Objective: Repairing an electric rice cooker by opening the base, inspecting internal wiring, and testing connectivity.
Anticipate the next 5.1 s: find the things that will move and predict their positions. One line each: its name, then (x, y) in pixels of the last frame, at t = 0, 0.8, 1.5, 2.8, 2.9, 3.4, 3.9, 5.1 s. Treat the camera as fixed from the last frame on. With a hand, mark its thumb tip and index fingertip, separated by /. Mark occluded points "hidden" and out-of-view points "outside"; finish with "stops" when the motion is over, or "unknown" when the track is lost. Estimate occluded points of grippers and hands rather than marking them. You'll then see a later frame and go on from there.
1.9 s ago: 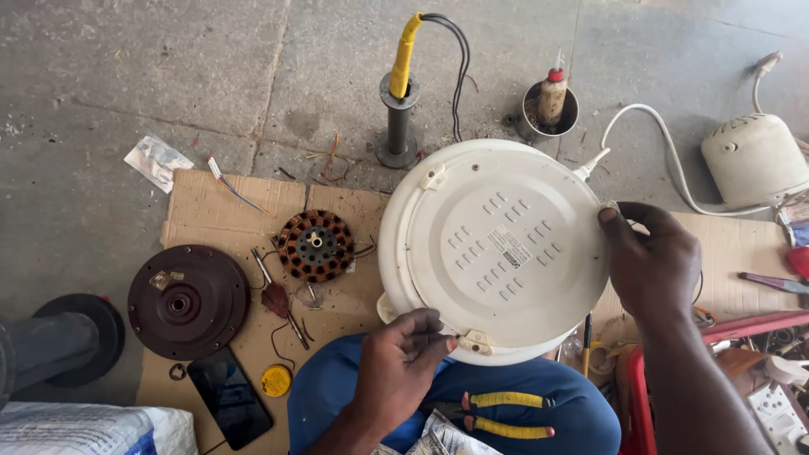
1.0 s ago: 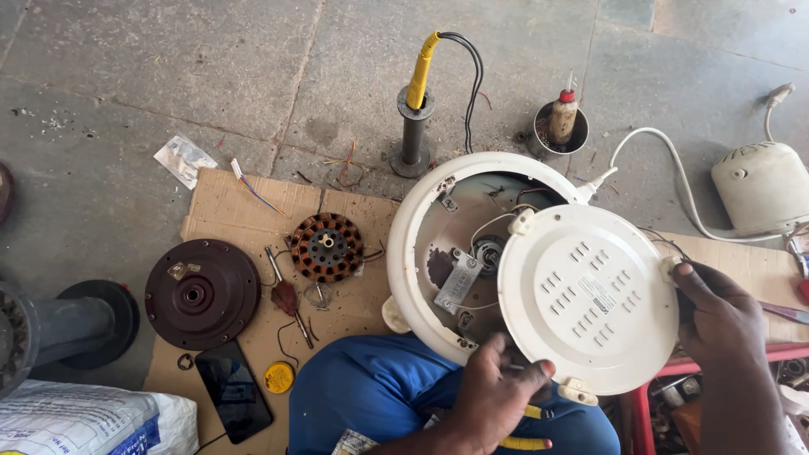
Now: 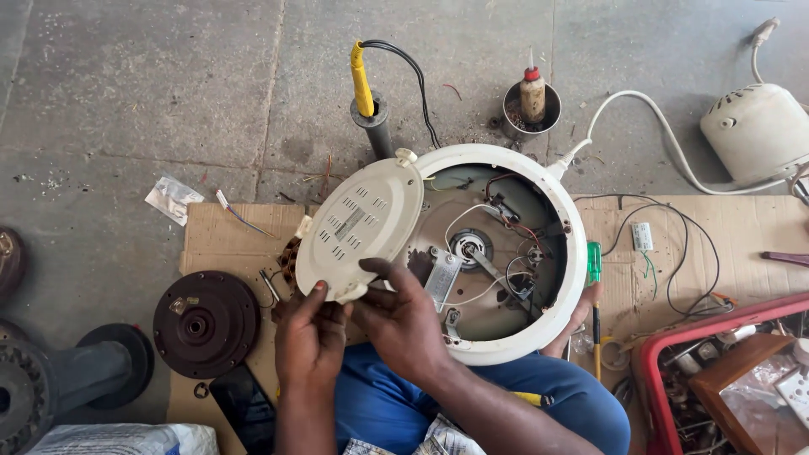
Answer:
round white vented base cover: (359, 227) (374, 202) stops
black internal wire: (516, 265) (516, 265) (516, 265) (516, 265) (529, 256) (560, 255) (570, 262) (549, 275)
left hand: (319, 287)/(321, 271) (333, 252)/(336, 245) (308, 261)/(319, 253) (341, 294)/(345, 291) stops
right hand: (352, 308)/(364, 262) (589, 358)/(576, 322) (590, 344)/(582, 324) (547, 286)/(549, 269) (531, 293)/(543, 266) (559, 280)/(561, 271) (575, 281)/(577, 272) (543, 294)/(548, 282)

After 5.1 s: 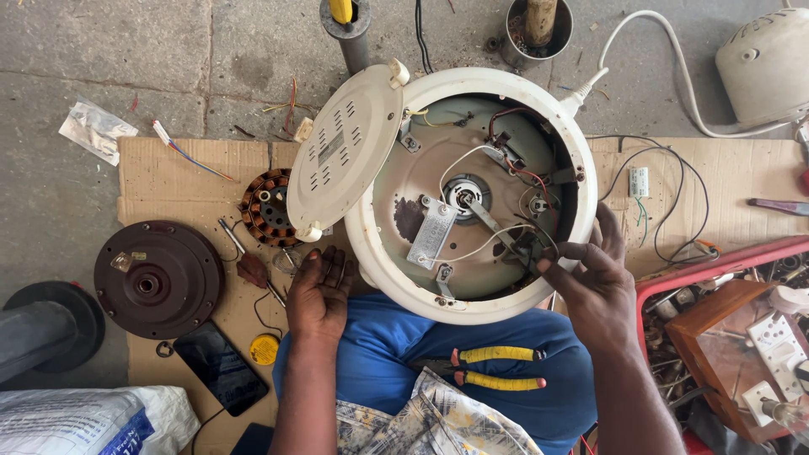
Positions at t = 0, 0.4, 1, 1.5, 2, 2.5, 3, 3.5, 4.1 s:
black internal wire: (549, 243) (582, 229) (582, 228) (578, 224) (554, 245) (566, 223) (583, 228) (576, 252) (576, 242)
right hand: (541, 265)/(548, 252) (584, 251)/(580, 244) (583, 249)/(578, 240) (581, 241)/(574, 232) (572, 249)/(573, 235) (569, 233)/(570, 220) (601, 225)/(598, 219) (607, 216)/(590, 215) (632, 220)/(623, 211)

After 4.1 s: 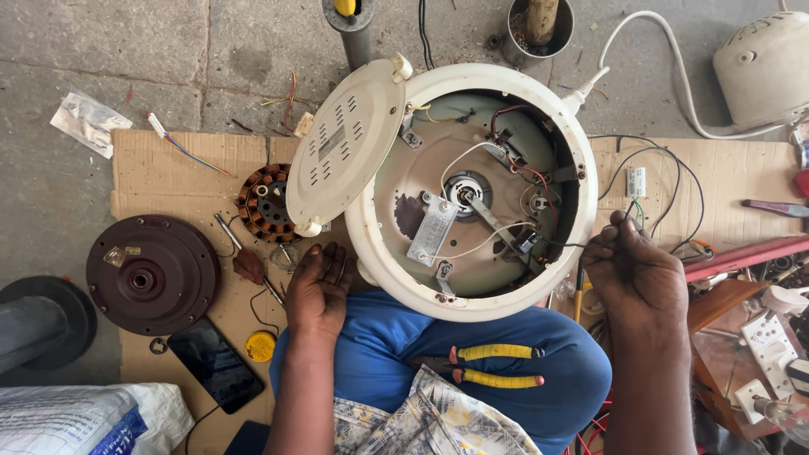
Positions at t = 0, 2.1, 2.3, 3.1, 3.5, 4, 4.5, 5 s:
black internal wire: (575, 245) hidden hidden (586, 226) (587, 228) (585, 245) stops
left hand: (314, 254)/(319, 245) (388, 274)/(382, 260) (397, 278)/(393, 269) (390, 288)/(388, 273) (392, 289)/(389, 274) (389, 286)/(375, 266) (556, 213)/(553, 197) (566, 203)/(559, 209)

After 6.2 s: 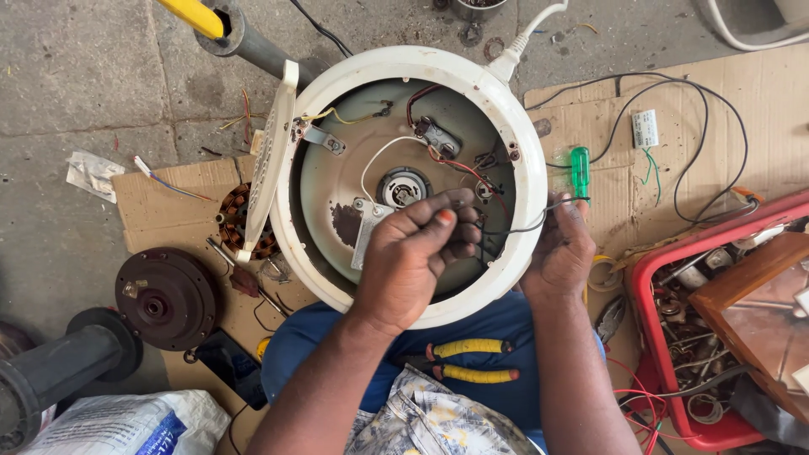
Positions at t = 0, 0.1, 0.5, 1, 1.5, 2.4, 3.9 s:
white rice cooker body: (407, 187) (407, 187) (410, 189) (408, 191) (412, 192) (402, 189) (368, 147)
red test leads with orange plug: (638, 404) (638, 404) (638, 404) (638, 404) (638, 404) hidden (621, 446)
left hand: (453, 218)/(473, 196) (510, 259)/(509, 194) (410, 274)/(403, 231) (303, 275)/(271, 244) (362, 295)/(306, 259) (346, 284)/(280, 247) (353, 297)/(349, 271)
right hand: (567, 201)/(556, 196) (567, 204)/(557, 198) (570, 204)/(560, 199) (568, 205)/(549, 195) (557, 209)/(553, 198) (579, 236)/(568, 230) outside

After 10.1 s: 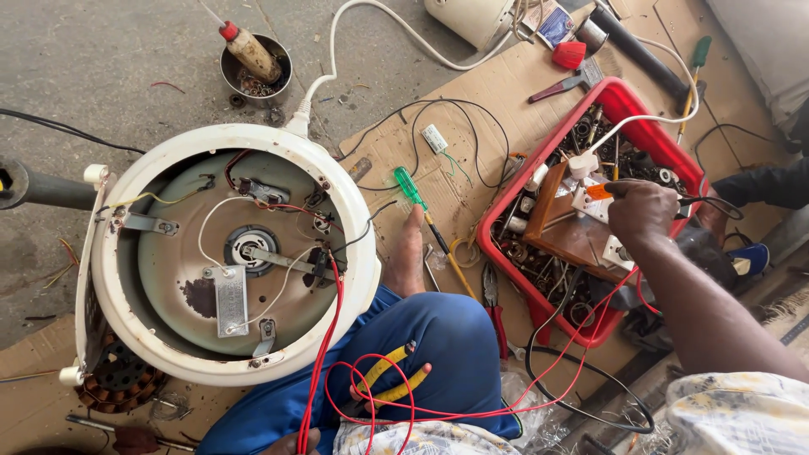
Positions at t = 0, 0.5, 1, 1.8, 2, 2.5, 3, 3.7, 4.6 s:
red test leads with orange plug: (367, 379) (357, 389) (347, 400) (337, 352) (334, 373) (315, 362) (330, 321) (338, 307) (356, 300)
right hand: (621, 200)/(608, 184) (632, 154)/(656, 160) (628, 152)/(638, 180) (348, 353)/(330, 354) (366, 309)/(350, 306) (423, 164)/(422, 159) (417, 184)/(423, 179) (388, 196)/(391, 190) (388, 210)/(388, 202)

